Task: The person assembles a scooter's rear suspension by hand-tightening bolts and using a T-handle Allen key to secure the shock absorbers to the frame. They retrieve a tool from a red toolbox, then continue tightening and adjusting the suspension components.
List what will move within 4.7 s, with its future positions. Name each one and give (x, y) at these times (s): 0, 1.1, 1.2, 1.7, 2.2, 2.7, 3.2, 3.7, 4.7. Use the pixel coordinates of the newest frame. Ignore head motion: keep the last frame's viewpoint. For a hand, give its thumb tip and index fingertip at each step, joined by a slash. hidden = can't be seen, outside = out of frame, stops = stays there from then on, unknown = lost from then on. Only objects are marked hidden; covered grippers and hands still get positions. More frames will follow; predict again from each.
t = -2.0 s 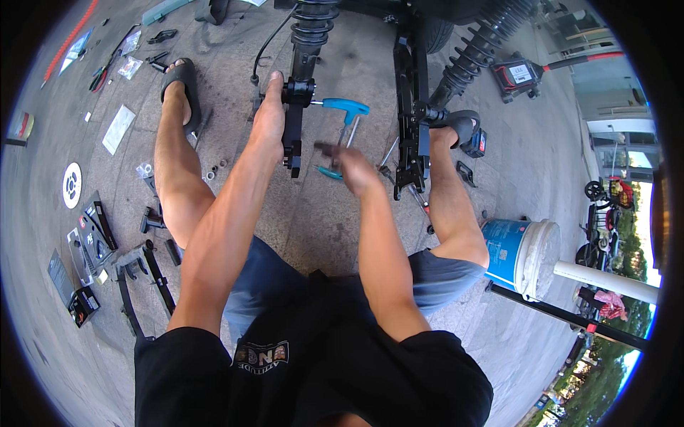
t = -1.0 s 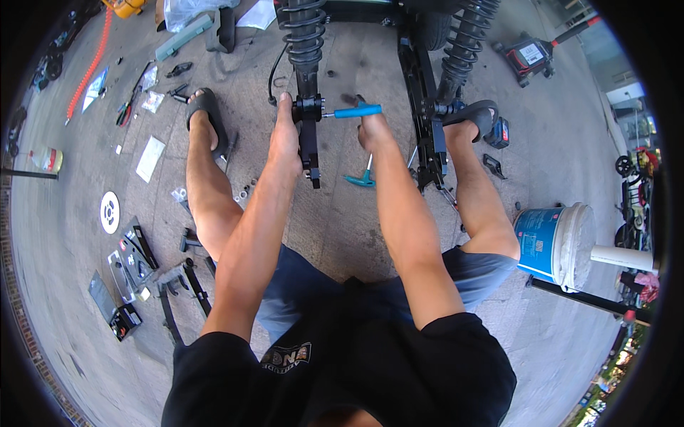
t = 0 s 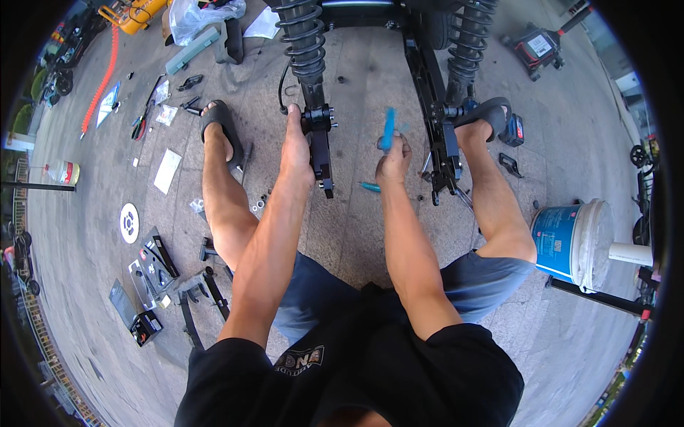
blue T-handle Allen key: (388, 132) (356, 250) stops
black shock mount bracket: (320, 149) (319, 150) (319, 149) (318, 149) (320, 150) (326, 148) (337, 150) (336, 148) (325, 148)
right hand: (391, 134)/(379, 132) (334, 123)/(335, 132) (332, 122)/(334, 132) (330, 101)/(329, 115) (334, 106)/(331, 115) (340, 105)/(337, 118) (350, 108)/(342, 112) (354, 112)/(346, 113) (344, 114)/(340, 122)

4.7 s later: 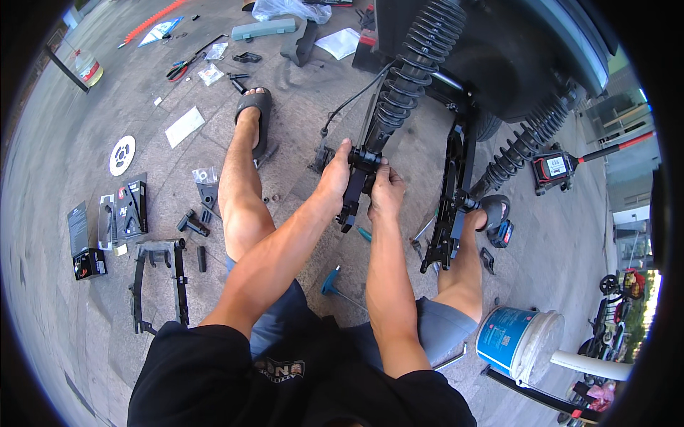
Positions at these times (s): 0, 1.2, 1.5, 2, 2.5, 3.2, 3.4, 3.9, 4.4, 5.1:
left hand: (346, 137)/(370, 158) (347, 135)/(367, 157) (345, 136)/(363, 157) (345, 134)/(362, 155) stops
right hand: (380, 163)/(372, 168) (380, 160)/(371, 167) (381, 158)/(371, 165) (380, 161)/(372, 166) (381, 155)/(370, 164) (378, 160)/(368, 163) (371, 150)/(362, 158) (372, 151)/(364, 153) (372, 150)/(365, 156) (375, 146)/(366, 154)

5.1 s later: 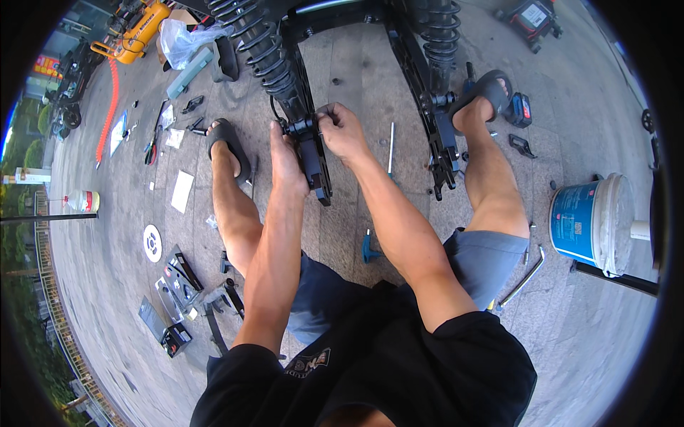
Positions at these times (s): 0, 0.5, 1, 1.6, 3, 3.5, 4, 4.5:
small silver bolt: (320, 115) (320, 118) (331, 117) (353, 197) (357, 203) stops
small silver bolt: (322, 132) (322, 132) (322, 132) (322, 132) (323, 130) (320, 131) (319, 132) (356, 180)
right hand: (317, 107)/(318, 119) (318, 109)/(317, 122) (336, 115)/(337, 122) (352, 197)/(359, 195) (325, 127)/(332, 132) (322, 132)/(325, 135) (321, 127)/(319, 131) (355, 183)/(361, 181)

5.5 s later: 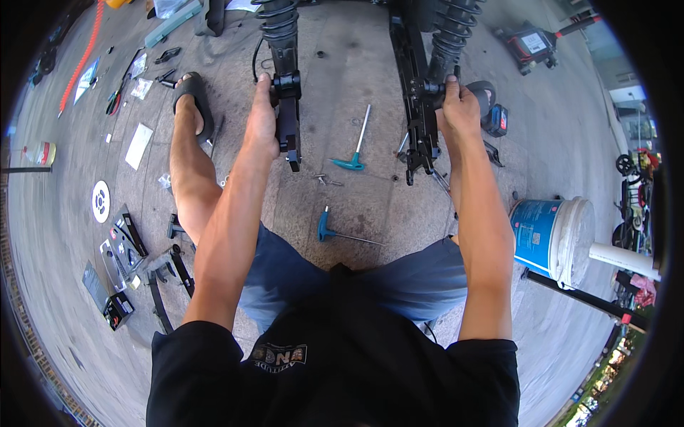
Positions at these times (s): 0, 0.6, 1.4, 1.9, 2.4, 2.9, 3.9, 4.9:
black coil shock absorber: (453, 30) (453, 30) (453, 30) (453, 30) (460, 11) (456, 13) (455, 25) (455, 25)
long dark bolt: hidden hidden hidden hidden hidden hidden (450, 97) (445, 83)
left hand: (264, 74)/(291, 88) (264, 74)/(292, 86) (263, 84)/(298, 89) (260, 86)/(292, 91) (291, 86)/(299, 94) (308, 95)/(297, 94) (305, 99)/(296, 96) (308, 104)/(298, 95)
right hand: (451, 76)/(450, 91) (450, 80)/(442, 82) (293, 85)/(299, 76) (298, 87)/(303, 62) (436, 67)/(445, 64) (429, 67)/(436, 75) (446, 78)/(439, 96) (452, 90)/(448, 82)

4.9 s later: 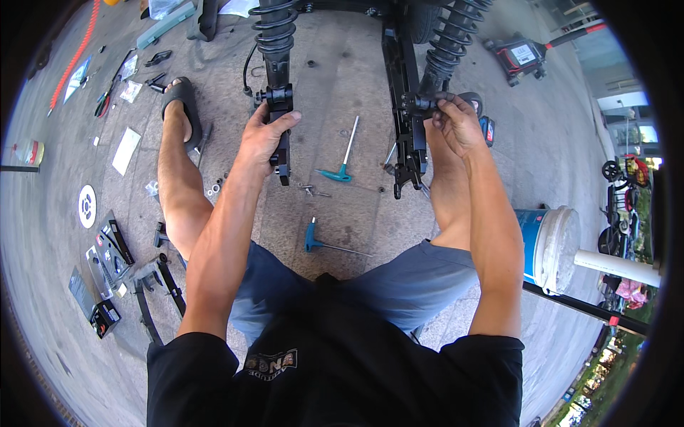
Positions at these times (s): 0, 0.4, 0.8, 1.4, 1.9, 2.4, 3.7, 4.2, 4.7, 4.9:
black coil shock absorber: (276, 30) (276, 30) (276, 30) (276, 30) (276, 30) (276, 30) (270, 29) (274, 32) (274, 39) (274, 44)
black coil shock absorber: (453, 37) (453, 37) (452, 36) (456, 37) (453, 44) (437, 24) stops
long dark bolt: (439, 104) (397, 209) (371, 259) stops
left hand: (299, 117)/(288, 106) (297, 112)/(288, 104) (298, 116)/(285, 105) (297, 114)/(278, 97) (293, 114)/(278, 96) (294, 116)/(282, 95) (256, 103)/(273, 106) (257, 102)/(277, 107) (265, 107)/(279, 101) (259, 109)/(272, 104)
right hand: (442, 105)/(438, 96) (401, 195)/(401, 188) (434, 94)/(429, 88) (430, 90)/(429, 81) (426, 100)/(426, 91) (422, 81)/(425, 75) (290, 180)/(303, 137) (287, 157)/(296, 135) (297, 127)/(297, 107) (294, 128)/(292, 110)

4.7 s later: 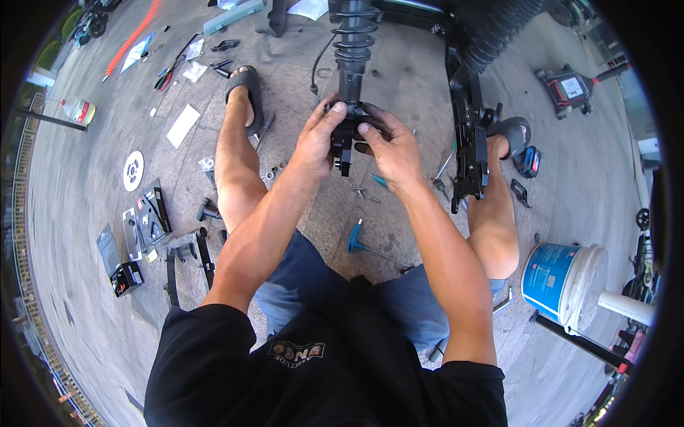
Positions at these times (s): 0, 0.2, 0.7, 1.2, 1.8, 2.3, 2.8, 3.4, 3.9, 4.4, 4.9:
black shock mount bracket: (343, 137) (342, 137) (330, 141) (322, 138) (326, 138) (329, 139) (321, 136) (305, 140) stops
black coil shock absorber: (354, 41) (348, 44) (322, 26) outside (310, 7) (316, 8) (303, 2) outside outside outside outside
left hand: (336, 102)/(348, 100) (329, 103)/(341, 102) (326, 113)/(328, 104) (305, 104)/(319, 97) (296, 91)/(330, 92) (303, 92)/(335, 94) (295, 89)/(326, 94) (276, 97)/(303, 104) (287, 103)/(313, 101) (275, 99)/(306, 103) (272, 98)/(302, 101)
right hand: (362, 126)/(364, 109) (360, 126)/(359, 110) (349, 130)/(346, 115) (331, 128)/(334, 109) (336, 128)/(336, 110) (340, 131)/(339, 114) (334, 132)/(331, 113) (318, 139)/(323, 118) (330, 141)/(336, 117) stops

